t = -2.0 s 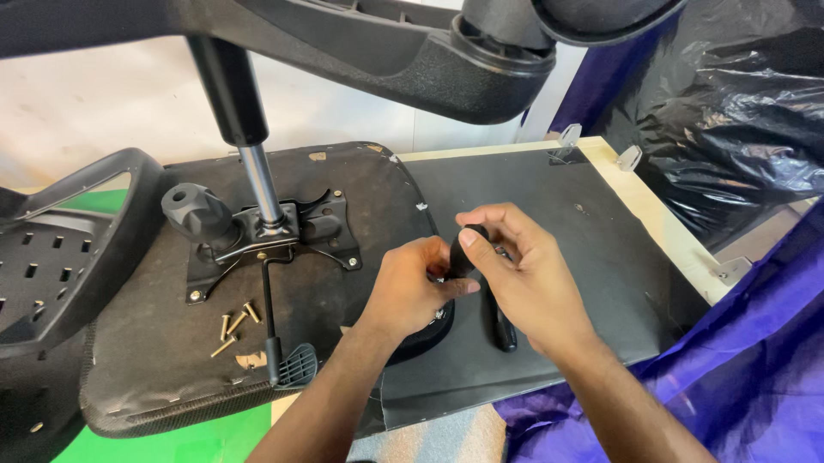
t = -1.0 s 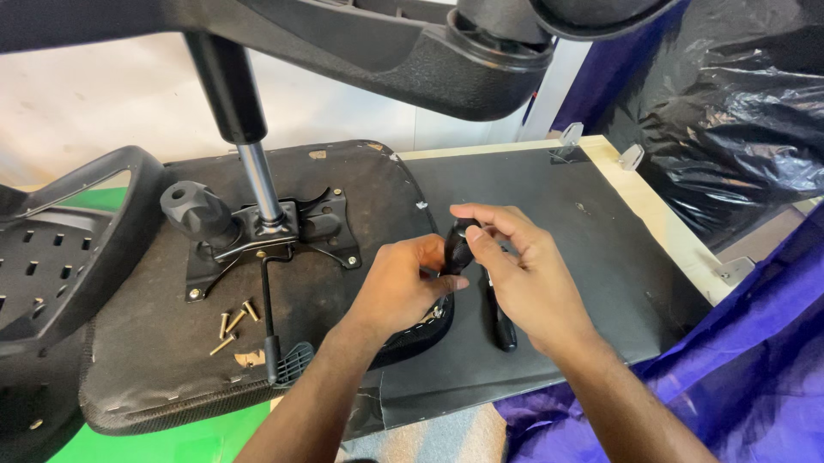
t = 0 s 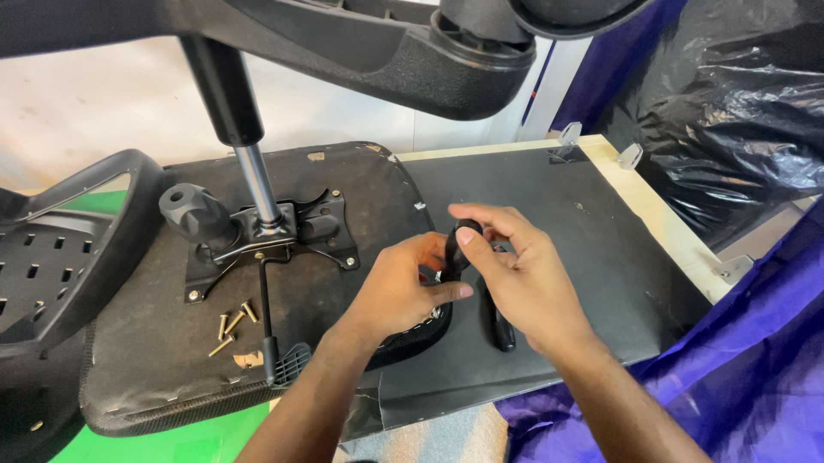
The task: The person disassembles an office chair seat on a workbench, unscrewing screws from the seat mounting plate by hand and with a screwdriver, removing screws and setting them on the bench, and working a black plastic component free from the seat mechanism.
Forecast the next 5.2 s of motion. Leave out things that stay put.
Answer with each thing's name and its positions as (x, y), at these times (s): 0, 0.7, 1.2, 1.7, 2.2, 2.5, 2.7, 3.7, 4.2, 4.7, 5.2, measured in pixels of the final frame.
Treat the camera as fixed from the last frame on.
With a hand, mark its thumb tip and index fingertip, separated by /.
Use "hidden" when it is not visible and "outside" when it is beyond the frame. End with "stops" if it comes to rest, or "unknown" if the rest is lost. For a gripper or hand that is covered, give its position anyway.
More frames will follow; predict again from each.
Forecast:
left hand: (466, 292)/(455, 259) (461, 292)/(457, 258) (471, 293)/(440, 275) (465, 288)/(440, 272) (466, 289)/(449, 276) (467, 291)/(439, 274) (462, 290)/(450, 274) (481, 292)/(440, 277) (480, 288)/(440, 280) (474, 286)/(448, 273) (474, 287)/(454, 275)

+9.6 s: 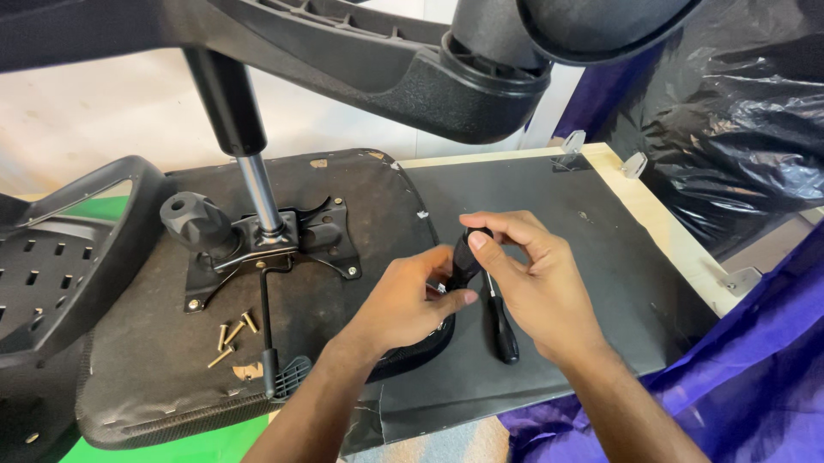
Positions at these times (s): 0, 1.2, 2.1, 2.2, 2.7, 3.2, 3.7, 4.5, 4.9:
right hand: (478, 243)/(464, 226) (477, 240)/(463, 223) (476, 240)/(472, 213) (467, 246)/(466, 224) (475, 238)/(462, 204) (473, 241)/(461, 217) (477, 241)/(475, 225) (473, 238)/(469, 209) (472, 238)/(468, 221)

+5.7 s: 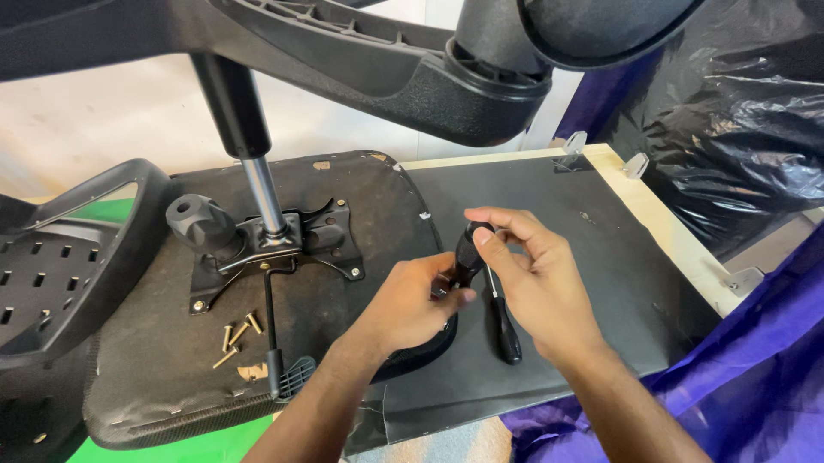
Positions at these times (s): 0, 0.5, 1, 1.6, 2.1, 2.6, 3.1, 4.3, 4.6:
left hand: (468, 299)/(462, 285) (479, 298)/(450, 283) (476, 296)/(444, 286) (483, 296)/(451, 286) (478, 294)/(462, 284) (476, 290)/(471, 270) (479, 292)/(464, 263) (479, 288)/(456, 277) (474, 284)/(462, 276)

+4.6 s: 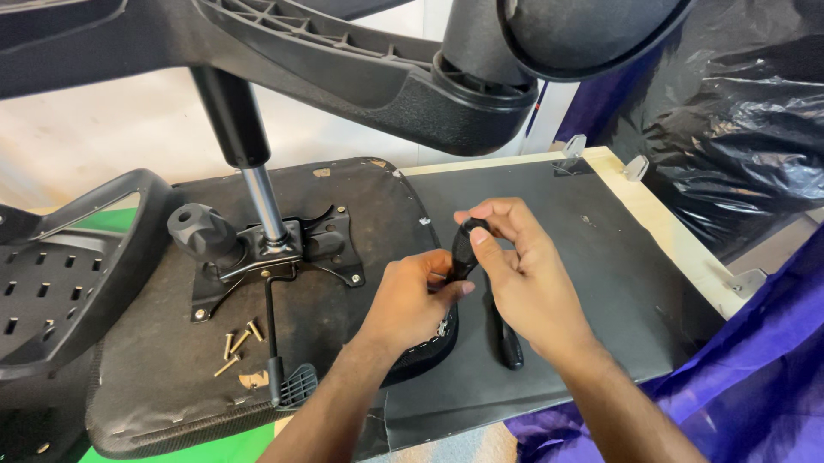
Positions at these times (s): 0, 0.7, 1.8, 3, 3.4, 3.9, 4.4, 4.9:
black-handled screwdriver: (462, 257) (453, 268) (474, 275) (387, 264) (354, 235) (347, 224) (359, 218) (362, 217)
left hand: (472, 288)/(460, 280) (468, 299)/(446, 291) (435, 330)/(426, 307) (282, 293)/(280, 282) (239, 335)/(241, 330) (299, 259)/(299, 240) (368, 239)/(373, 207) (380, 242)/(359, 223)
right hand: (477, 233)/(472, 216) (472, 242)/(466, 214) (513, 256)/(516, 234) (415, 240)/(417, 220) (370, 212)/(370, 187) (355, 207)/(358, 186) (358, 204)/(355, 188) (360, 206)/(361, 180)

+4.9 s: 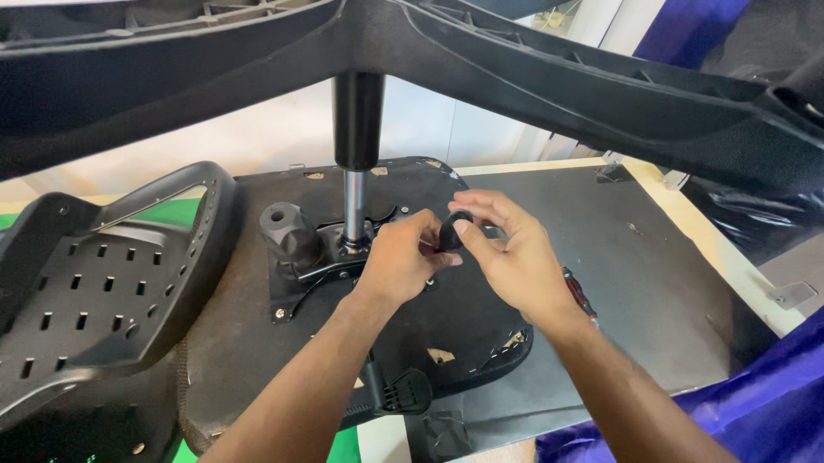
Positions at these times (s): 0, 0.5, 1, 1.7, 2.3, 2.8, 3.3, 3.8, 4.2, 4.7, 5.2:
left hand: (459, 260)/(438, 240) (453, 264)/(449, 245) (454, 263)/(431, 251) (448, 261)/(446, 246) (457, 267)/(444, 248) (448, 260)/(440, 249) (455, 260)/(438, 243) (446, 257)/(436, 244) (453, 257)/(438, 240) (438, 256)/(429, 246) (446, 260)/(438, 235)
right hand: (460, 228)/(457, 201) (458, 230)/(454, 210) (454, 221)/(451, 205) (447, 201)/(427, 215) (447, 172)/(461, 226) (427, 186)/(405, 180) (427, 205)/(459, 209) (436, 218)/(442, 208) (441, 215)/(448, 197) (446, 215)/(448, 184) (442, 216)/(444, 192)

